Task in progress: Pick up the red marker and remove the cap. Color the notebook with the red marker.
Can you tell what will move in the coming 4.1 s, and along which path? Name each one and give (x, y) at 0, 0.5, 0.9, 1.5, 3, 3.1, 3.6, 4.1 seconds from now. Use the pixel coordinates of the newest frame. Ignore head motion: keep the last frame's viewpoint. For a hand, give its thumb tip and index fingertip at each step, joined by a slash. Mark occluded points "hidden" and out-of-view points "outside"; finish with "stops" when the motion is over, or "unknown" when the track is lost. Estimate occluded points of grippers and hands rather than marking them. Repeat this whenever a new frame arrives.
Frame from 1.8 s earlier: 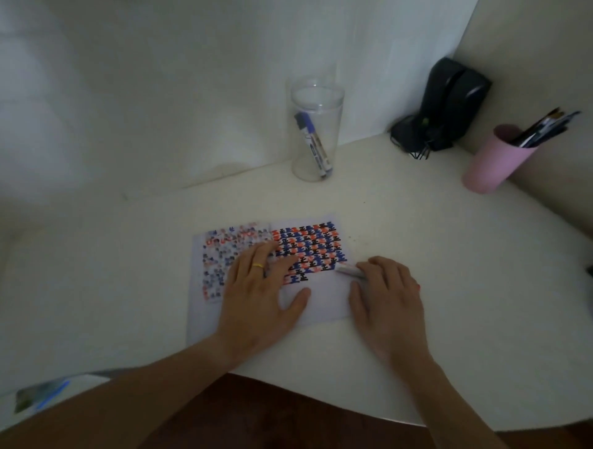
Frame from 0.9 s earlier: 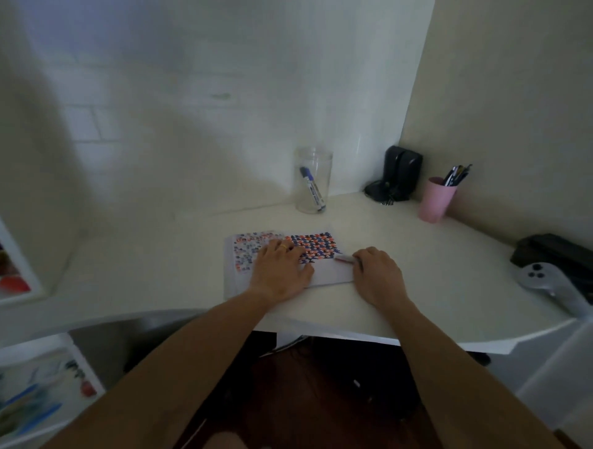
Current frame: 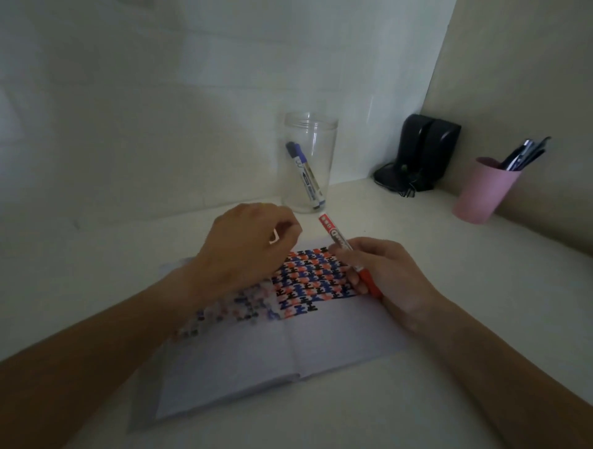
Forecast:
red marker with white barrel: (347, 249) (351, 235) (363, 232) (392, 229) (372, 277) (373, 277) (374, 277) (370, 281)
red marker cap: (370, 282) (305, 255) (319, 245) (297, 259) (293, 277) stops
left hand: (298, 224)/(297, 232) (325, 260)/(316, 245) (326, 240)/(312, 266) (309, 265)/(304, 258) (305, 286)/(311, 273) stops
right hand: (338, 254)/(331, 259) (339, 243)/(325, 242) (344, 233)/(325, 247) (377, 221)/(359, 234) (345, 292)/(341, 290) (343, 295)/(341, 293) (345, 291)/(342, 289) (341, 296)/(339, 294)

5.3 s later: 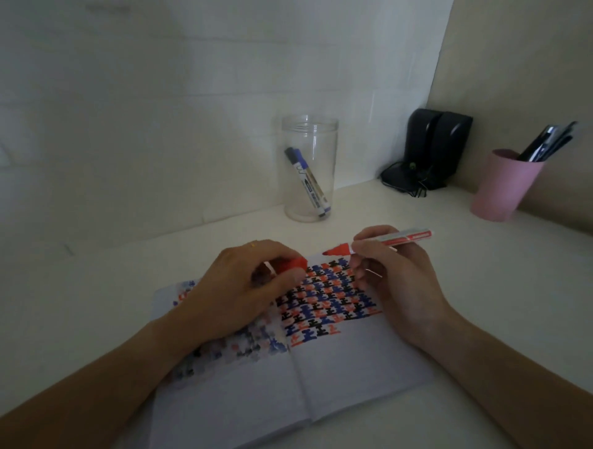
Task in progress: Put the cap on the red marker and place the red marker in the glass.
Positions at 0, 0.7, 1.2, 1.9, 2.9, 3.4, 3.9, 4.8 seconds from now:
red marker with white barrel: (382, 242) (357, 249) (354, 257) (352, 264) (346, 112) (322, 148) (313, 181) (313, 181)
red marker cap: (290, 265) (284, 260) (297, 262) (294, 261) (369, 71) (326, 108) (325, 162) (325, 162)
left hand: (302, 268)/(305, 261) (290, 267)/(298, 249) (297, 266)/(301, 257) (294, 261)/(300, 261) (261, 241)/(264, 233) (260, 241)/(262, 235) (265, 248)/(266, 239) (290, 290)/(298, 272)
right hand: (350, 248)/(353, 244) (338, 253)/(335, 248) (345, 255)/(337, 254) (341, 269)/(334, 255) (345, 102)/(376, 50) (324, 108)/(320, 104) (332, 163)/(330, 154) (358, 295)/(354, 282)

